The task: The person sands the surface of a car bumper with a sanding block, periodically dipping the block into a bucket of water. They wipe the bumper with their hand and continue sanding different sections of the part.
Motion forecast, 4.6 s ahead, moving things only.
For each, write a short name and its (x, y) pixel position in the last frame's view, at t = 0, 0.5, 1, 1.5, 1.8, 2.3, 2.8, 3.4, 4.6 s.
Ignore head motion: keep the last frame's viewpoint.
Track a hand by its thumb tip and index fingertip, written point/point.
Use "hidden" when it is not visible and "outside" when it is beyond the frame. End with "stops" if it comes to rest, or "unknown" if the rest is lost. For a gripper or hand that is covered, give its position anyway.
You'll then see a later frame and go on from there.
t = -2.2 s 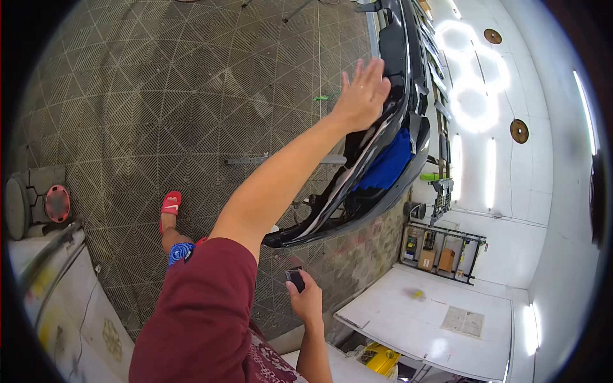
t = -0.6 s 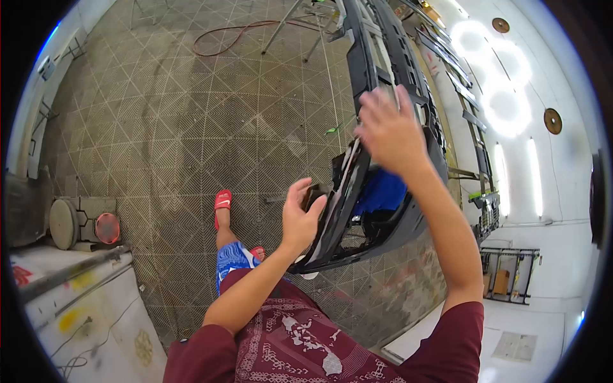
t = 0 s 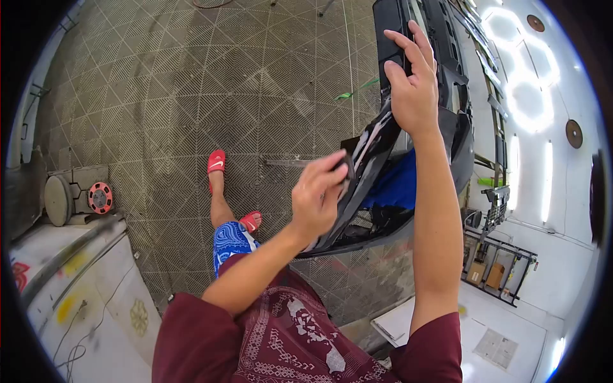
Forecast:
black sanding block: (341, 169) (354, 143) (341, 144) (336, 156) (332, 155) (334, 129) (335, 120) (340, 121) (324, 143)
left hand: (345, 171)/(347, 161) (350, 156)/(353, 145) (349, 154)/(346, 141) (340, 162)/(341, 152) (332, 164)/(341, 156) (344, 146)/(349, 141) (345, 138)/(348, 132) (347, 141)/(349, 137) (339, 159)/(341, 154)
right hand: (393, 60)/(387, 30) (398, 70)/(394, 37) (388, 60)/(379, 31) (387, 61)/(381, 33) (385, 59)/(380, 31) (384, 62)/(379, 34) stops

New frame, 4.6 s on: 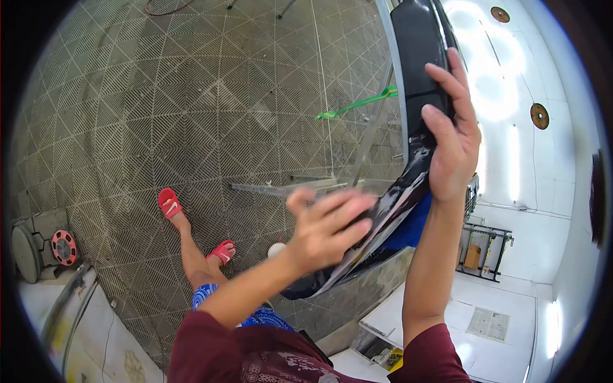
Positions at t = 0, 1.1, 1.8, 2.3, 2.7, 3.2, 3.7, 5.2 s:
black sanding block: (337, 209) (361, 208) (365, 206) (364, 212) (370, 190) (363, 193) (367, 184) (341, 206)
left hand: (358, 228)/(365, 225) (373, 212)/(372, 200) (376, 213)/(376, 201) (375, 217)/(379, 205) (376, 201)/(378, 186) (369, 211)/(372, 195) (371, 205)/(380, 187) (352, 223)/(365, 221)

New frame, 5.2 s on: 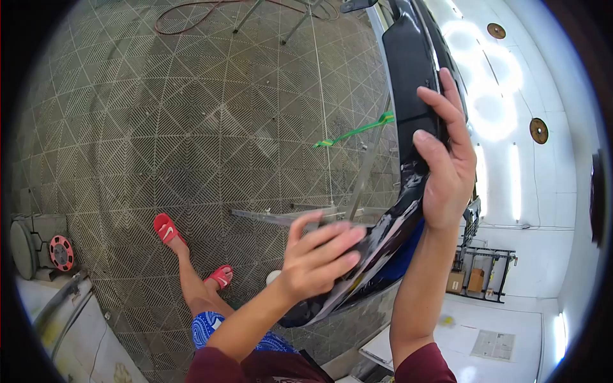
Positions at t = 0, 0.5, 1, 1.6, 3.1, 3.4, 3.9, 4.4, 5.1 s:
black sanding block: (331, 237) (341, 205) (340, 201) (346, 203) (141, 237) (125, 226) (149, 236) (214, 327) (178, 325)
left hand: (342, 254)/(355, 252) (351, 232)/(358, 233) (353, 224)/(361, 227) (358, 229)/(361, 231) (143, 243)/(141, 234) (127, 229)/(128, 221) (148, 242)/(150, 235) (219, 325)/(221, 315) (181, 328)/(180, 325)
right hand: (420, 134)/(421, 90) (415, 131)/(414, 86) (417, 130)/(415, 87) (414, 132)/(415, 87) (404, 218)/(448, 200) (369, 249)/(429, 230) (338, 297)/(386, 280) (275, 357)/(267, 361) (233, 334)/(232, 334)

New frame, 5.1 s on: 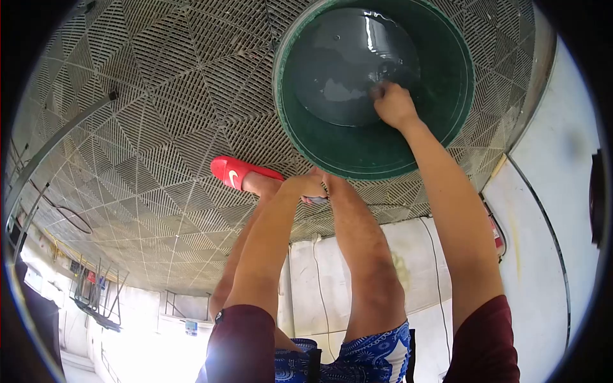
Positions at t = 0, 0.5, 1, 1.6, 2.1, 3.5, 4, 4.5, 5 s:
black sanding block: (317, 195) (263, 282) hidden (149, 367) (175, 365) hidden hidden hidden hidden
left hand: (322, 195)/(323, 182) (330, 202)/(333, 190) unknown
right hand: (375, 87)/(377, 88) (373, 105)/(364, 118) outside unknown

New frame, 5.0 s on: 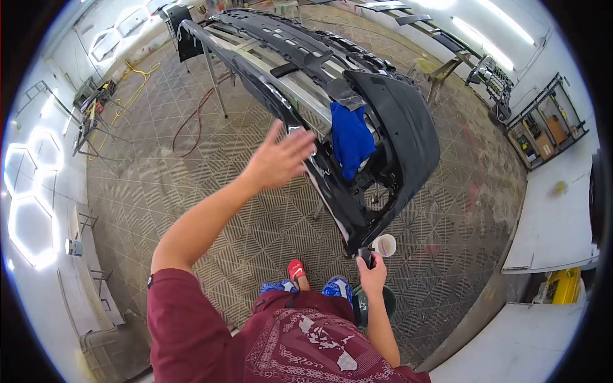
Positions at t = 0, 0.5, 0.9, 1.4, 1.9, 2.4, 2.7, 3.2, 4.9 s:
black sanding block: (366, 258) (324, 174) (320, 174) (308, 157) (304, 152) (302, 156) (299, 152) (318, 171) (329, 186)
left hand: (305, 166)/(312, 143) (280, 85)/(261, 73) (277, 88)/(261, 76) (277, 90)/(263, 78) stops
right hand: (359, 256)/(370, 251) (325, 181)/(326, 168) (323, 181)/(321, 171) (312, 164)/(310, 155) (308, 159)/(305, 150) (307, 163)/(304, 155) (303, 160)/(301, 150) (317, 178)/(317, 167) (323, 186)/(324, 176)

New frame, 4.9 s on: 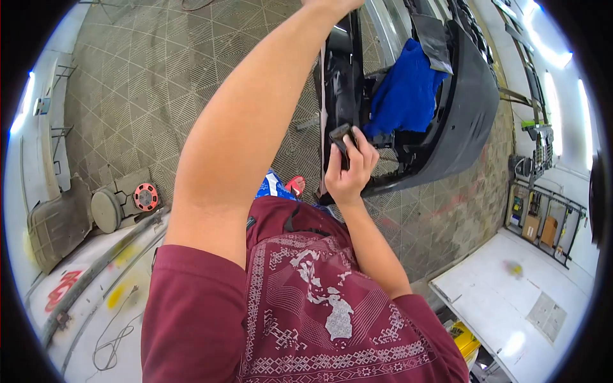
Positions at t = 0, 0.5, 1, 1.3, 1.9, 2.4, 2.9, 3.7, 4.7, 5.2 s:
black sanding block: (343, 140) (346, 102) (348, 99) (340, 107) (338, 106) (352, 172) (374, 194) (374, 186) (335, 103) (333, 87)
left hand: outside outside outside outside outside outside (359, 139)/(308, 83) (355, 109)/(301, 39) outside outside
right hand: (335, 134)/(345, 124) (343, 125)/(349, 113) (344, 115)/(350, 103) (340, 125)/(346, 114) (337, 124)/(344, 111) (349, 177)/(358, 168) (365, 196)/(379, 190) (364, 184)/(380, 175) (326, 102)/(344, 90) (319, 97)/(343, 85)

